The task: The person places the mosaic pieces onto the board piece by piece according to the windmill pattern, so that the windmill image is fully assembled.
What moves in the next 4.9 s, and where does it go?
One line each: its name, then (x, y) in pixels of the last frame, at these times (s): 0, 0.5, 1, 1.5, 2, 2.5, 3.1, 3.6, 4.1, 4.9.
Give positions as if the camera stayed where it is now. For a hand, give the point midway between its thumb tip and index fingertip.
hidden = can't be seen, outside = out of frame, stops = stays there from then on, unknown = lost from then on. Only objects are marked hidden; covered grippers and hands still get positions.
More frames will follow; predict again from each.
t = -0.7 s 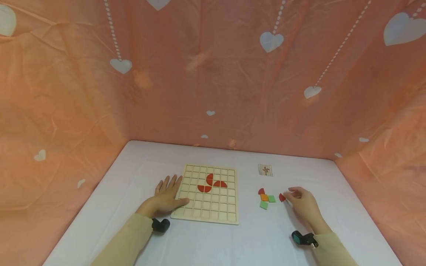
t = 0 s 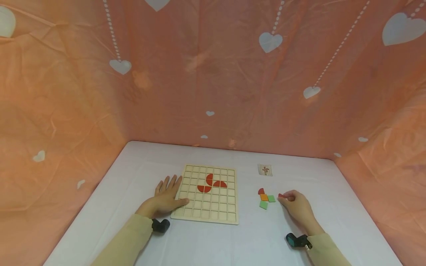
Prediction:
red quarter-circle tile: (282, 196) (282, 196) (282, 189) (239, 185) (217, 186) (217, 187) (216, 188) stops
right hand: (279, 199) (278, 199) (278, 189) (235, 187) (214, 188) (212, 188) (211, 189) (210, 190) (210, 191) (246, 186)

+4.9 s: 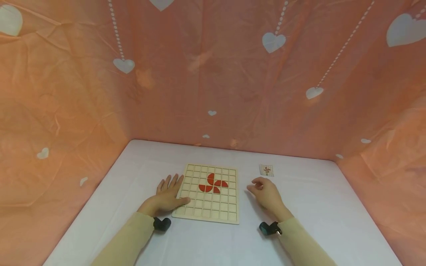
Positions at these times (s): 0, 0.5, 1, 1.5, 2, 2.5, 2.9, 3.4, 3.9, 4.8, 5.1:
red quarter-circle tile: (263, 191) (263, 191) (263, 189) (260, 188) (256, 188) (231, 193) (217, 198) stops
right hand: (247, 186) (259, 191) (260, 192) (258, 190) (255, 188) (230, 192) (214, 197) (212, 195) (215, 194) (215, 194) (220, 192)

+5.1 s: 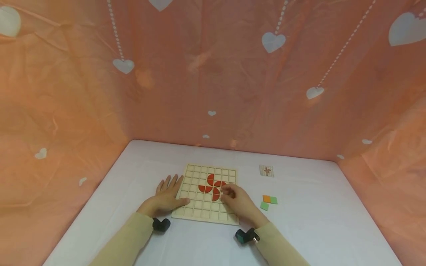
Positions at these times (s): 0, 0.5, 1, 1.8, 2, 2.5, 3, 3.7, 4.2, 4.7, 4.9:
green square tile: (274, 200) (274, 200) (273, 200) (272, 198) (273, 197) (273, 197) (273, 198) (251, 189) (216, 194) (205, 196) (205, 196)
right hand: (220, 193) (268, 193) (271, 197) (271, 197) (271, 197) (272, 197) (273, 198) (251, 189) (216, 193) (203, 194) (204, 194)

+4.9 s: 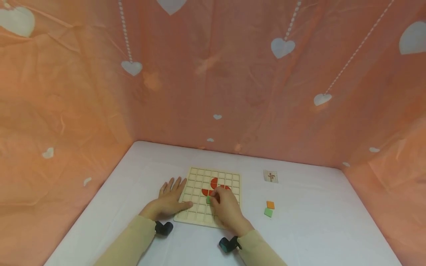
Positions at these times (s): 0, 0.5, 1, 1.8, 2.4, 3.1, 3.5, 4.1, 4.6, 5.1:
orange square tile: (270, 205) (270, 205) (270, 205) (270, 205) (270, 205) (270, 204) (270, 204) (271, 204) (271, 201) (251, 201)
right hand: (207, 198) (206, 201) (208, 202) (236, 193) (270, 198) (270, 203) (269, 204) (271, 205) (271, 200) (251, 200)

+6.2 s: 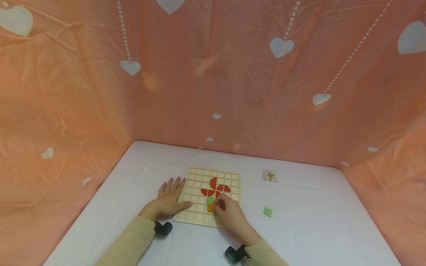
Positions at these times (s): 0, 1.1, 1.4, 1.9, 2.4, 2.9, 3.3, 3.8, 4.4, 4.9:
green square tile: (268, 212) (268, 212) (268, 212) (268, 212) (268, 212) (268, 212) (267, 211) (267, 211) (268, 211) (256, 209)
right hand: (210, 206) (207, 210) (207, 211) (219, 205) (250, 202) (265, 205) (268, 207) (266, 212) (266, 213) (256, 208)

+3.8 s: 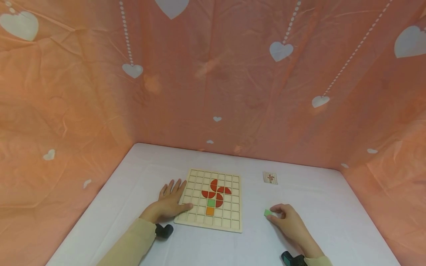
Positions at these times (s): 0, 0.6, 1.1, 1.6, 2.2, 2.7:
green square tile: (268, 213) (269, 213) (257, 210) (234, 209) (211, 217) (209, 219)
right hand: (267, 214) (267, 215) (256, 209) (234, 208) (210, 216) (207, 218)

